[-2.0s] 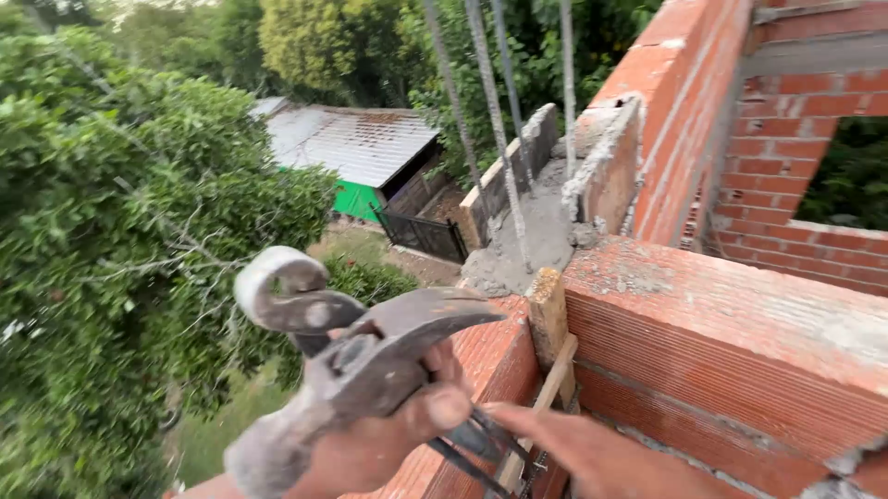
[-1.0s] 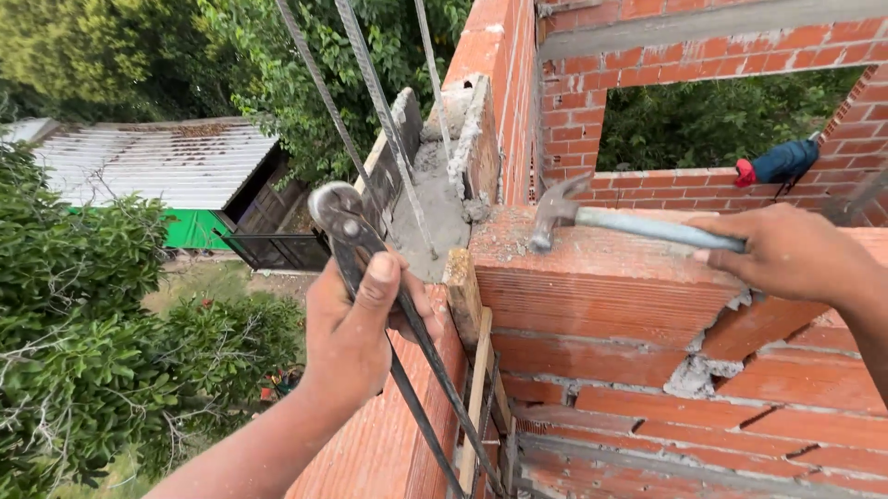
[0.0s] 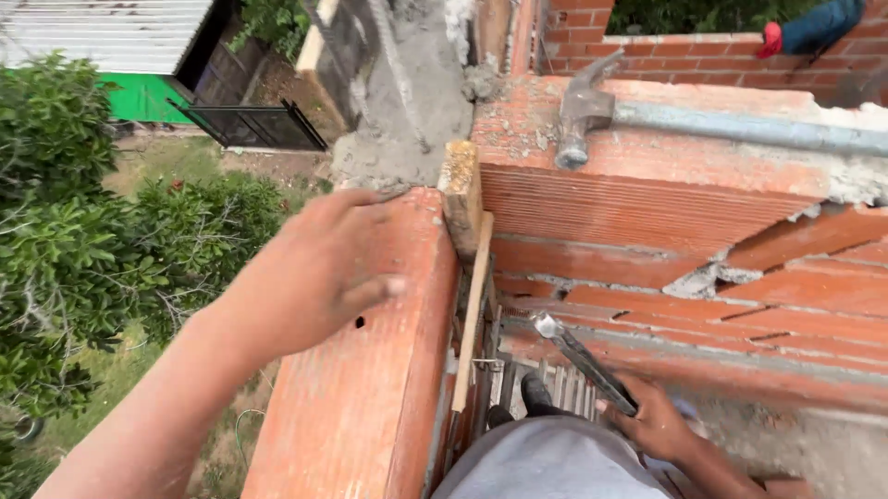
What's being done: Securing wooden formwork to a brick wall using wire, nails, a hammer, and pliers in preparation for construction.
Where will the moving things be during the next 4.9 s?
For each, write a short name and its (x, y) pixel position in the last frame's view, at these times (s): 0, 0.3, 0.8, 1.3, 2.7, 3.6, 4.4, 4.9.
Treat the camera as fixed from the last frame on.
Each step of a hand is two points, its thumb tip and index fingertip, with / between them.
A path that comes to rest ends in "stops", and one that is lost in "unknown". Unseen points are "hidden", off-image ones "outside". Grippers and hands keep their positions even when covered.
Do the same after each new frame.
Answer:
long-handled dark pincer pliers: (590, 367) (583, 377) (571, 420) (550, 394) (486, 413) (485, 411) (480, 410) (489, 417)
left hand: (405, 289)/(396, 206) (377, 289)/(364, 221) (346, 263)/(329, 212) (339, 246)/(329, 220) (363, 247)/(342, 217) (349, 242)/(338, 219) (352, 250)/(338, 219) (339, 245)/(317, 222)
right hand: (598, 404)/(594, 383) (592, 406)/(590, 382) (600, 445)/(573, 411) (586, 417)/(555, 390) (497, 460)/(490, 414) (501, 464)/(488, 425) (481, 447)/(495, 447) (494, 445)/(500, 442)

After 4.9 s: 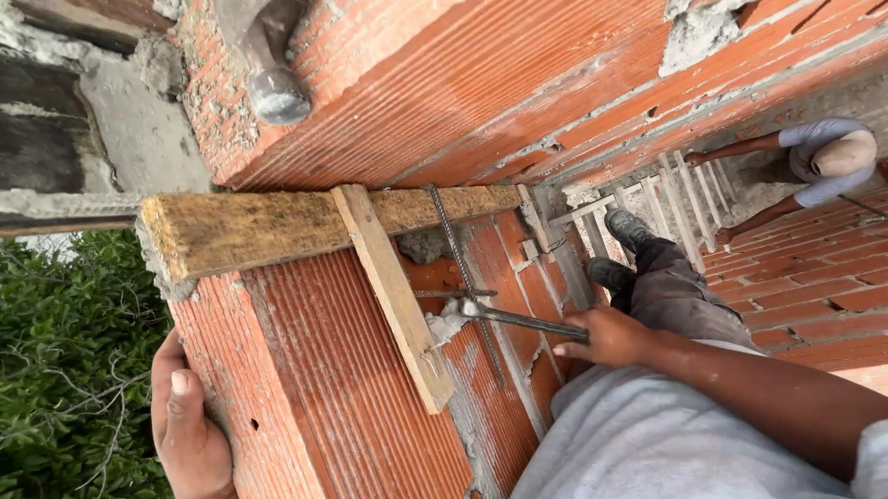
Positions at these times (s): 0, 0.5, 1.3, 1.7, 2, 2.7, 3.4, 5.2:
long-handled dark pincer pliers: (541, 324) (584, 262) (586, 272) (565, 262) (555, 253) (561, 274) (528, 281) (545, 265)
right hand: (556, 352)/(566, 339) (611, 293)/(586, 253) (598, 298)/(571, 257) (593, 266)/(552, 251) (583, 257)/(560, 267) (578, 307)/(586, 292) (548, 289)/(546, 282) (580, 285)/(599, 272)

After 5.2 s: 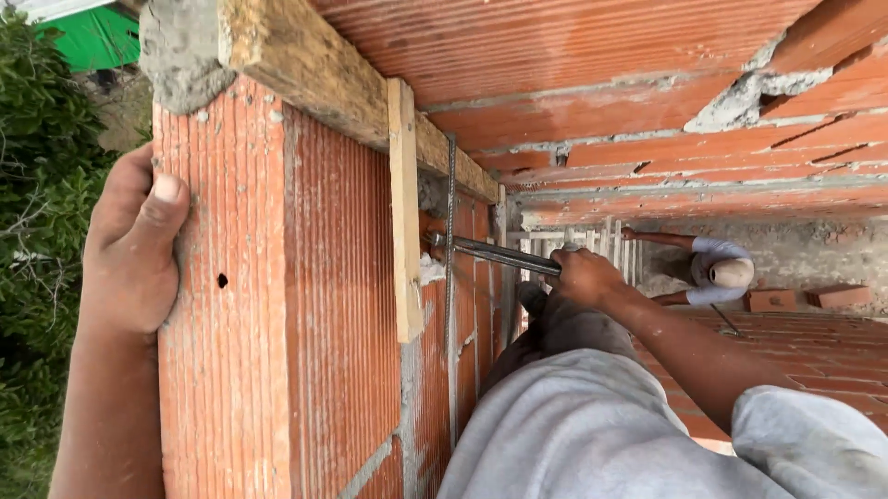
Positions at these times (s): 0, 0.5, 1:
long-handled dark pincer pliers: (513, 258) (508, 260) (554, 254)
right hand: (539, 286)/(558, 281) (531, 292)/(549, 288) (594, 273)/(597, 270)

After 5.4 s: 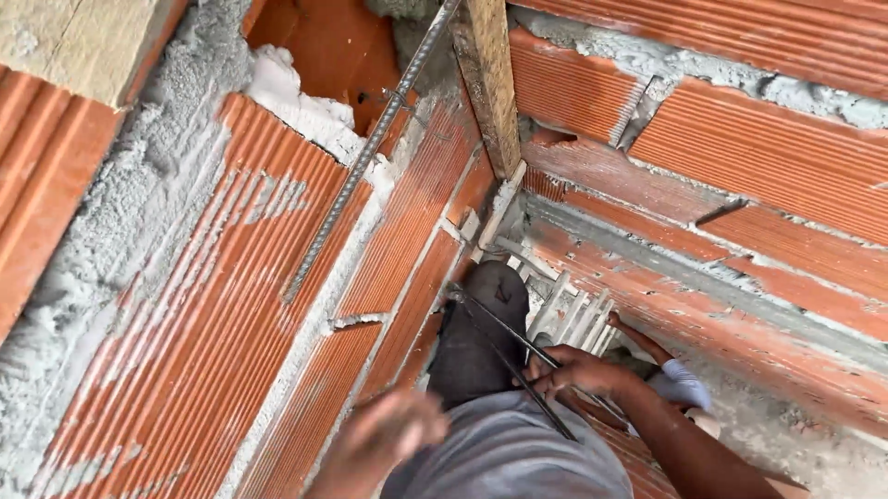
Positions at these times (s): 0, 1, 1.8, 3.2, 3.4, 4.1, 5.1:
long-handled dark pincer pliers: (513, 353) (528, 332) (549, 339) (538, 341) (540, 334) (528, 326) (520, 339)
left hand: (417, 429)/(436, 414) (517, 294)/(505, 292) (542, 298)/(523, 290) (533, 314)/(507, 307) (527, 307)/(500, 296) (522, 291)/(495, 285) (518, 294)/(498, 265)
right hand: (537, 390)/(534, 379) (551, 399)/(535, 362) (561, 378)/(541, 401) (566, 385)/(554, 374) (581, 373)/(555, 362) (557, 372)/(533, 378) (537, 366)/(520, 397)

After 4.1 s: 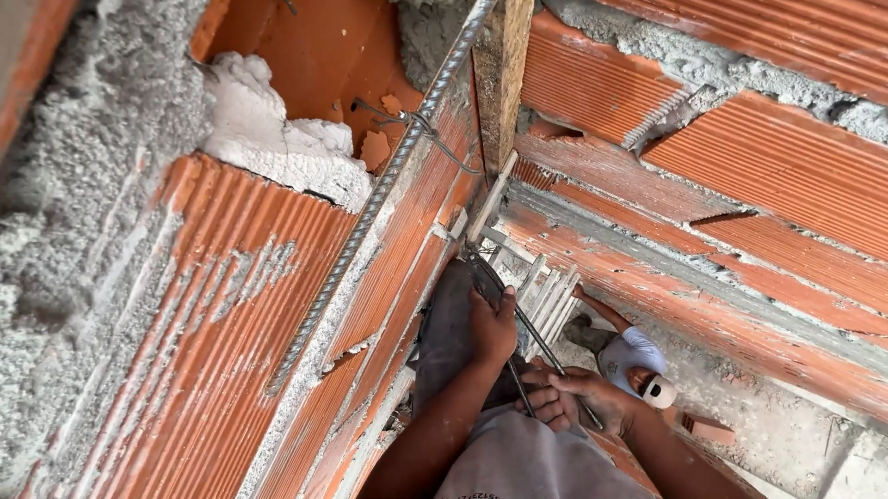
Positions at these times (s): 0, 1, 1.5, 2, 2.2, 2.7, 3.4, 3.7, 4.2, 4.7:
long-handled dark pincer pliers: (516, 326) (508, 340) (504, 330) (546, 347) (517, 343) (521, 332) (547, 322) (555, 307) (537, 341) (527, 295)
left hand: (510, 288)/(479, 279) (507, 292)/(485, 261) (500, 299)/(465, 271) (516, 292)/(522, 289) (493, 274)/(468, 271) (500, 260)/(470, 260) (500, 251)/(494, 263) (495, 242)/(499, 262) (510, 274)/(505, 276) (475, 251)/(465, 246)
right hand: (550, 377)/(521, 379) (526, 368)/(509, 400) (499, 395)/(524, 404) (577, 418)/(573, 424) (549, 398)/(534, 361) (554, 376)/(521, 357) (601, 334)/(577, 321) (615, 311)/(587, 302) (561, 396)/(539, 374) (560, 348)/(549, 326)

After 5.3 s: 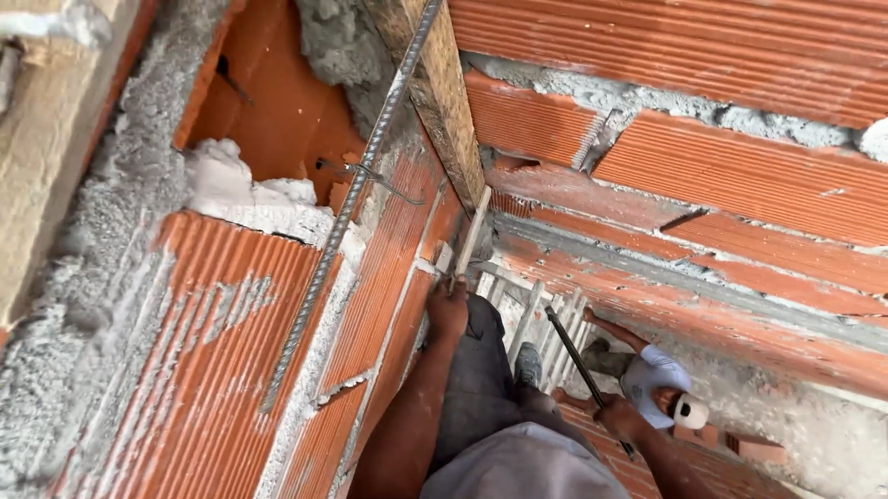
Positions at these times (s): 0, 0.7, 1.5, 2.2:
long-handled dark pincer pliers: (583, 371) (550, 346) (531, 316) (531, 327)
left hand: (460, 277)/(465, 293) (464, 282)/(456, 276) (338, 381)/(285, 314) (303, 392)/(286, 340)
right hand: (595, 416)/(586, 410) (583, 408)/(573, 398) (560, 382)/(549, 378) (565, 386)/(552, 371)

